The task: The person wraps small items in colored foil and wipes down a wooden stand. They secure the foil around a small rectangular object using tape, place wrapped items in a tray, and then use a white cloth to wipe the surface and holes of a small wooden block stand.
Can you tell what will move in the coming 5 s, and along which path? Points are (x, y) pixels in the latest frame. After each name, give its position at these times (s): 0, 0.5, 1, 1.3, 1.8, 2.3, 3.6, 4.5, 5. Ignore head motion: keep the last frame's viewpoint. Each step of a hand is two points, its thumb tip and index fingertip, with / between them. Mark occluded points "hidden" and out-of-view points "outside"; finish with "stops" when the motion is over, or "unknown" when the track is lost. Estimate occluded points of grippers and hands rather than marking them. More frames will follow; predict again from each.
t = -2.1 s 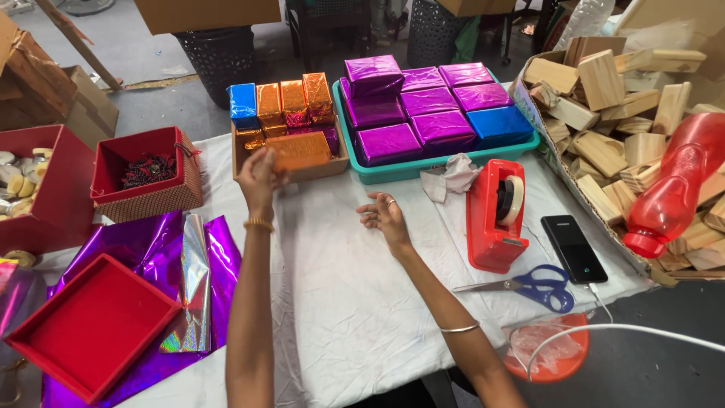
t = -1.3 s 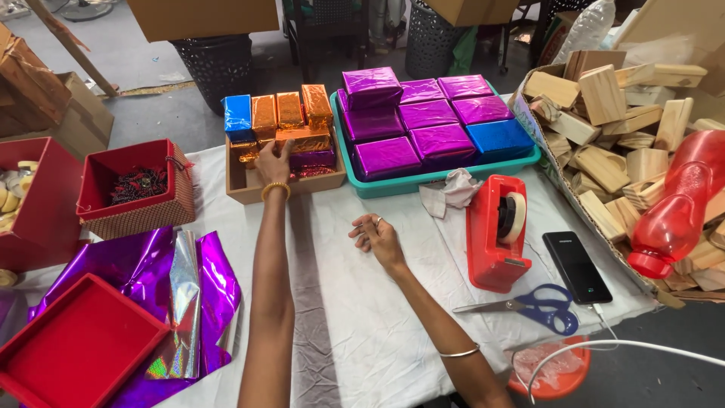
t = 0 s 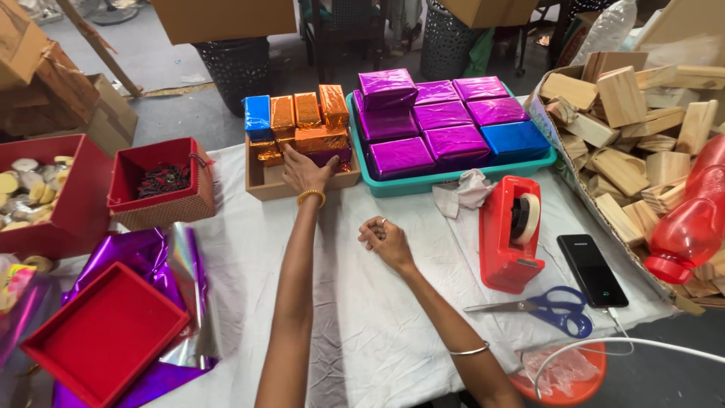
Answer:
wooden block stand with two holes and swivel lid: (621, 171) (621, 171) (621, 171) (621, 171) hidden hidden hidden (611, 171) (612, 151)
left hand: (338, 159)/(286, 148) (350, 269)/(324, 235) outside outside (199, 343)/(164, 325) (247, 286)/(210, 263) (344, 261)/(339, 263) (343, 261)/(337, 260) (342, 256)/(338, 255)
right hand: (362, 228)/(363, 231) (358, 226)/(362, 231) (352, 240)/(357, 239) (350, 244)/(355, 242) (347, 248)/(352, 245) (348, 247)/(354, 244) (584, 152)/(592, 149) (591, 202)/(589, 201) (593, 166)/(612, 161)

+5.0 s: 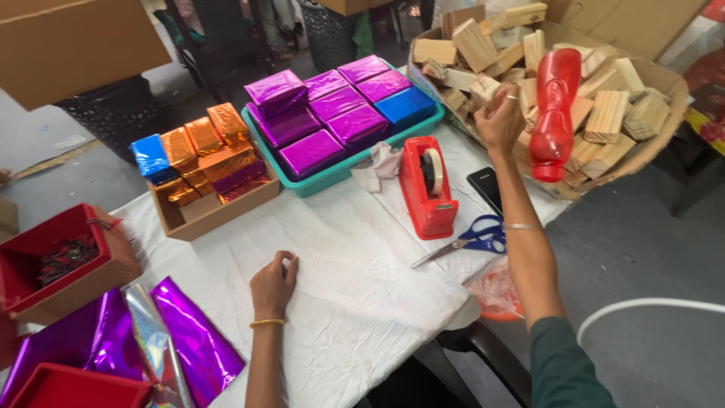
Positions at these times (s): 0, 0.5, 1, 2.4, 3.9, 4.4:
wooden block stand with two holes and swivel lid: (489, 93) (255, 244) (257, 297) (294, 357) (310, 346) (301, 349)
left hand: (294, 259)/(290, 260) (249, 252)/(256, 252) (223, 265)/(236, 264) (289, 281)/(256, 261) (290, 292)/(278, 255) (288, 283)/(273, 257)
right hand: (481, 110)/(493, 101) (287, 233)/(282, 211) (290, 255)/(293, 233) (294, 291)/(289, 259) (301, 253)/(310, 215) (299, 283)/(292, 252)

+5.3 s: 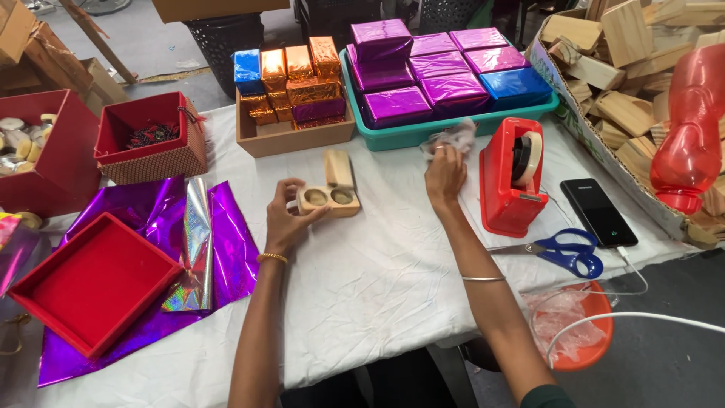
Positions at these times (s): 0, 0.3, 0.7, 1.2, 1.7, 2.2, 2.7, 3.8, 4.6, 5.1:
wooden block stand with two holes and swivel lid: (331, 193) (330, 185) (326, 165) stops
white wiping cloth: (451, 141) (380, 151) (347, 186) (355, 193) (324, 194) (336, 187) (340, 186) (352, 196) (331, 207) (334, 192)
left hand: (327, 206)/(301, 182) (335, 210)/(309, 180) (341, 204)/(330, 185) (326, 190)/(330, 183) (287, 180)/(299, 179) (304, 183)/(259, 167) (296, 183)/(287, 186) (326, 195)/(316, 172) (318, 189)/(318, 188) (325, 195)/(316, 183)
right hand: (435, 158)/(435, 148) (392, 153)/(395, 143) (369, 168)/(367, 161) (381, 153)/(378, 151) (358, 198)/(360, 175) (376, 169)/(376, 146) (379, 174)/(386, 167) (363, 188)/(356, 162) (347, 209)/(342, 195) (351, 188)/(350, 173)

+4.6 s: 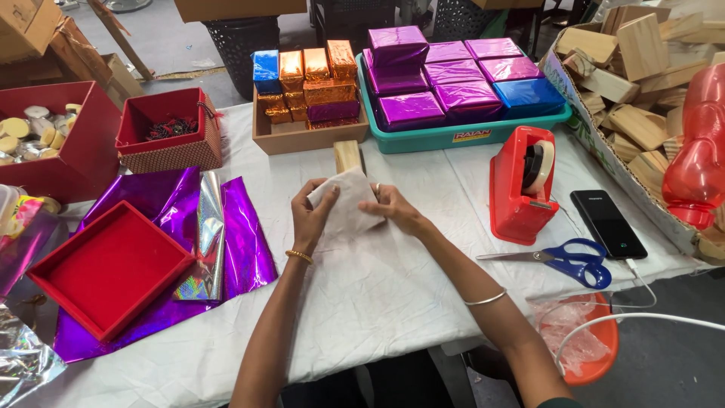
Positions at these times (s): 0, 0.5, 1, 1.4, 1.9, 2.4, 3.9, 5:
wooden block stand with two holes and swivel lid: (348, 159) (348, 159) (348, 159) (348, 159) (341, 185) (352, 181) stops
white wiping cloth: (346, 204) (348, 190) (349, 195) (350, 197) (352, 190) (370, 199) (364, 194) (371, 196)
left hand: (333, 187)/(332, 186) (339, 193)/(330, 182) (318, 183)/(321, 173) (345, 200)/(333, 176) (346, 218)/(325, 181) (348, 214)/(336, 185) (352, 211)/(336, 183) (345, 213)/(343, 187)
right hand: (360, 208)/(354, 195) (364, 188)/(363, 173) (374, 200)/(379, 204) (352, 207)/(354, 181) (364, 206)/(351, 193) (361, 201)/(358, 191) (368, 203)/(360, 190) (360, 199)/(360, 194)

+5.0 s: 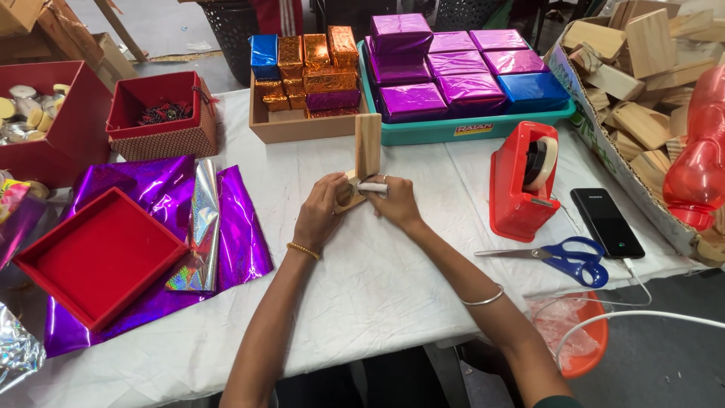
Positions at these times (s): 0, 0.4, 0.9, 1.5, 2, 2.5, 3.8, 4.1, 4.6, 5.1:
white wiping cloth: (373, 188) (385, 174) (370, 188) (376, 183) (371, 194) (376, 184) (381, 170) (381, 174) (371, 176) (375, 190)
right hand: (362, 191)/(362, 185) (387, 172)/(383, 167) (369, 197)/(366, 179) (369, 183)/(365, 182) (379, 193)/(366, 182) (366, 183)/(368, 179) (378, 166)/(386, 160) (374, 175)/(386, 149) (375, 190)/(369, 184) (367, 185)/(373, 178)

